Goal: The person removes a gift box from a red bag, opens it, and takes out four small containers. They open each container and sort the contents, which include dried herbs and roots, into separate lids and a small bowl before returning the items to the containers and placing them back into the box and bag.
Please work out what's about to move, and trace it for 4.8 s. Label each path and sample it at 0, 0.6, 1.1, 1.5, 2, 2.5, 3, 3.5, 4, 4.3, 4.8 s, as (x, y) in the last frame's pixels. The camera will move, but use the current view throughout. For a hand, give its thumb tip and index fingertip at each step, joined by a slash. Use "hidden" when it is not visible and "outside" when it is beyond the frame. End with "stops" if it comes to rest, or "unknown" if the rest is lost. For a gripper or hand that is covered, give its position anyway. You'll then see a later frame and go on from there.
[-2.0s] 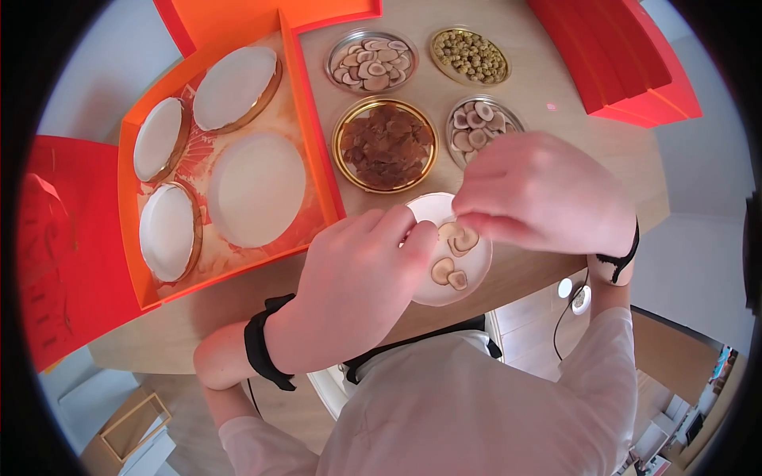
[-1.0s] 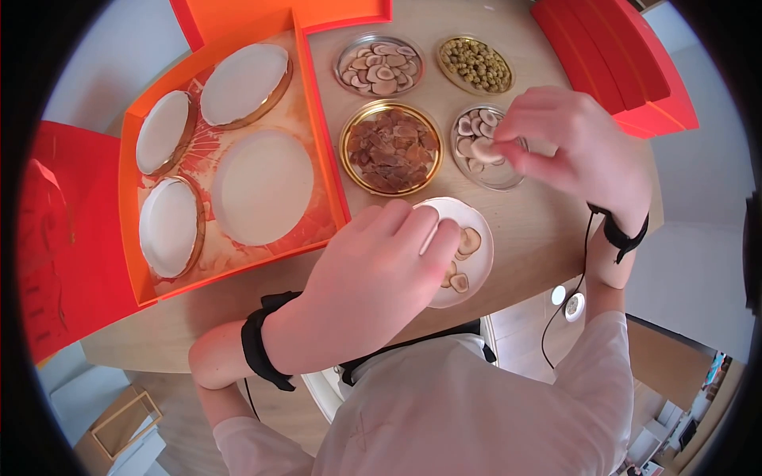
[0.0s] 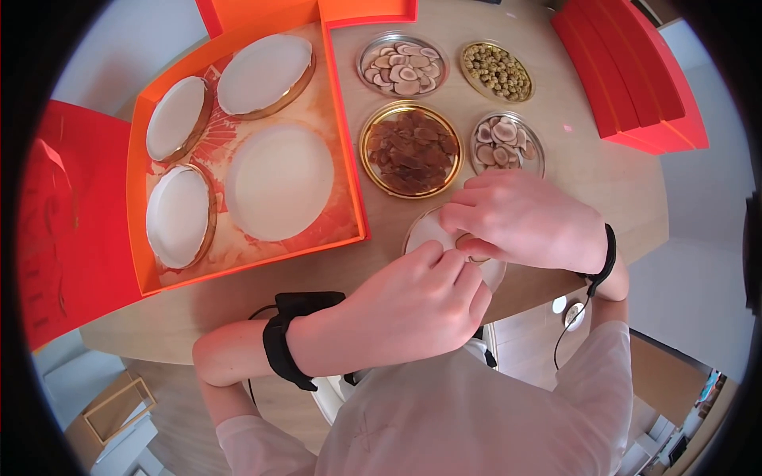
oval pale root slice: hidden hidden hidden (493, 237) (493, 237) (492, 236) (493, 240) (525, 149) hidden hidden hidden
left hand: (438, 298)/(442, 291) (434, 292)/(438, 292) (431, 287)/(444, 276) (437, 245)/(450, 236) (445, 250)/(462, 224) (444, 298)/(470, 279) (442, 300)/(459, 287) (443, 299)/(459, 284) (444, 295)/(451, 294) (437, 294)/(446, 294) (445, 254)/(459, 242)
right hand: (475, 242)/(481, 228) (476, 246)/(479, 228) (491, 236)/(500, 223) (506, 171)/(507, 155) (516, 187)/(519, 182) (503, 237)/(505, 226) (496, 240)/(505, 230) (527, 156)/(535, 143) (493, 242)/(505, 228) (501, 242)/(509, 231) (499, 246)/(494, 228)

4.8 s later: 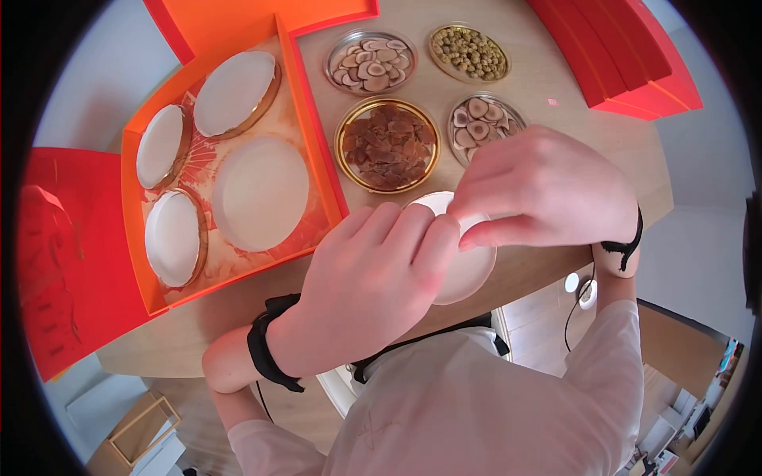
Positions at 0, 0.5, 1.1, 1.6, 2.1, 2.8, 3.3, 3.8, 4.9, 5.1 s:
white round container with gold rim: (445, 248) (445, 248) (441, 247) (444, 245) (439, 292) (252, 181) (251, 182) (259, 183) (264, 199) (259, 200)
left hand: (422, 246)/(433, 233) (449, 282)/(465, 225) (457, 324)/(486, 235) (436, 310)/(487, 239) (421, 329)/(463, 273) (268, 236)/(232, 116) (278, 235)/(257, 139) (281, 233)/(270, 149) (266, 235)/(281, 177) (265, 233)/(280, 175)
right hand: (476, 232)/(469, 214) (504, 141)/(503, 127) (507, 126)/(498, 88) (503, 142)/(493, 94) (490, 162)/(478, 112) (365, 165)/(357, 112) (337, 219)/(303, 155) (329, 226)/(306, 169) (326, 219)/(302, 171) (329, 217)/(303, 172)

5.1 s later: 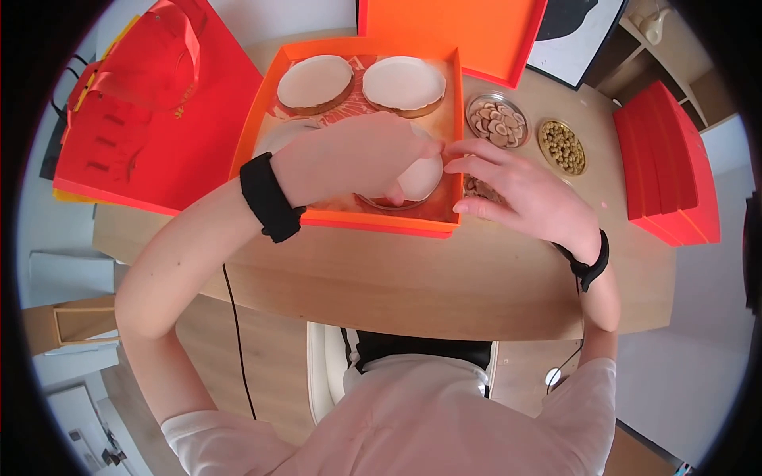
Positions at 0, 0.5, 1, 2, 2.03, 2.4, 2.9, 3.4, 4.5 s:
white scalloped paper bowl: (314, 81) (314, 81) (317, 83) (321, 80) (320, 80) (318, 81) (314, 75) (479, 168) (501, 279)
left hand: (396, 196)/(427, 163) (355, 99)/(355, 41) (331, 115)/(319, 67) (328, 102)/(329, 60) (329, 103)/(328, 62) (327, 104)/(326, 63) (320, 99)/(330, 53) (422, 203)/(513, 127) (489, 325)/(526, 270)
right hand: (463, 207)/(456, 170) (461, 211)/(455, 178) (457, 210)/(448, 180) (455, 209)/(443, 180) (455, 209)/(443, 180) (458, 209)/(451, 182) (457, 210)/(449, 181) (502, 215)/(491, 171) (535, 162)/(537, 144)

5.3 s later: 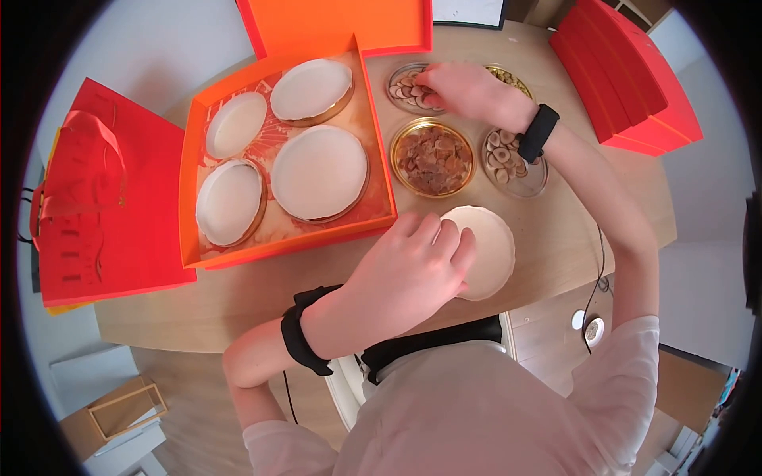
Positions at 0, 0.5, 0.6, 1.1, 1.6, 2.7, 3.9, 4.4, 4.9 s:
gold lid with brown slices: (432, 157) (432, 157) (432, 157) (432, 157) (431, 158) (513, 95) (429, 74) (412, 89) (413, 90)
silver lid with pale root slices: (416, 89) (416, 89) (416, 89) (416, 89) (416, 89) (416, 89) (436, 146) (438, 153) (436, 156)
small ringed root slice: hidden hidden (427, 88) (463, 242) (457, 229) stops
left hand: (449, 286)/(458, 239) (440, 290)/(449, 247) (437, 291)/(444, 246) (432, 285)/(434, 241) (411, 269)/(407, 226) (404, 138)/(403, 126) (475, 215)/(446, 219) (444, 239)/(460, 193) (447, 213)/(446, 200)
right hand: (431, 100)/(424, 88) (436, 91)/(430, 87) (439, 92)/(434, 88) (469, 232)/(464, 224) (459, 131)/(463, 127) (548, 78)/(554, 84) (469, 56)/(467, 64) (441, 72)/(446, 72) (463, 163)/(455, 147)

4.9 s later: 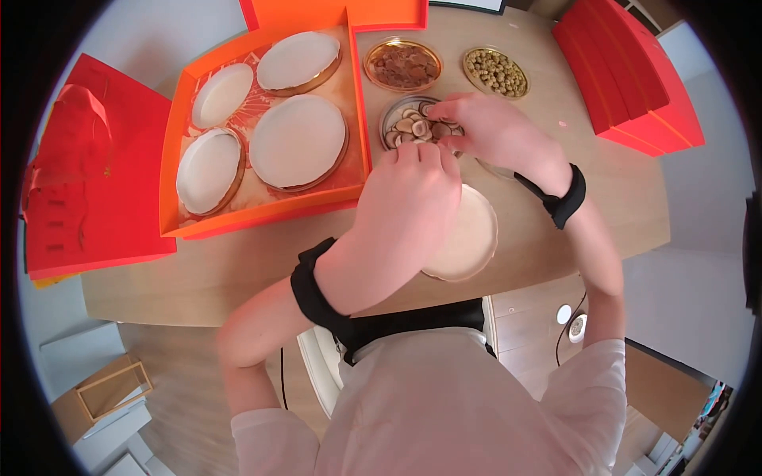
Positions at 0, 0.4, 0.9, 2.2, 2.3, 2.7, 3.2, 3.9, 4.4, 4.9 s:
open orange gift box: (263, 120) (263, 120) (263, 120) (263, 120) (263, 120) (263, 120) (263, 120) (263, 120) (252, 122) (247, 123)
round pale root slice: hidden hidden hidden hidden (474, 170) (473, 218) (468, 224) stops
left hand: (427, 187)/(426, 173) (425, 192)/(427, 172) (419, 160)/(418, 146) (446, 214)/(449, 209) (438, 221)/(439, 217) (439, 230)/(437, 228) (445, 227)/(442, 224) (443, 241)/(423, 228) (439, 238)/(423, 225) (443, 226)/(428, 212)
right hand: (448, 139)/(440, 123) (449, 136)/(443, 128) (447, 135)/(446, 123) (478, 143)/(465, 134) (485, 160)/(475, 154) (479, 211)/(472, 208) (469, 176)/(456, 162) (399, 184)/(361, 100) (358, 177)/(336, 106) (353, 141)/(355, 102)

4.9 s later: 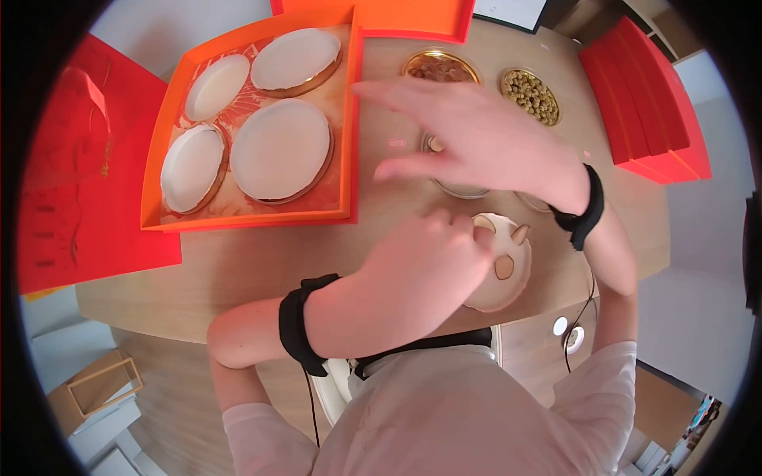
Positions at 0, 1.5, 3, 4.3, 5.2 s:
left hand: (472, 263)/(458, 248) (457, 216)/(458, 211) (424, 173)/(425, 165) (465, 217)/(454, 217) (431, 175)/(434, 160)
right hand: (386, 164)/(389, 114) (509, 229)/(523, 218) (483, 179)/(472, 155) (477, 155)/(476, 150) (474, 172)/(462, 144)

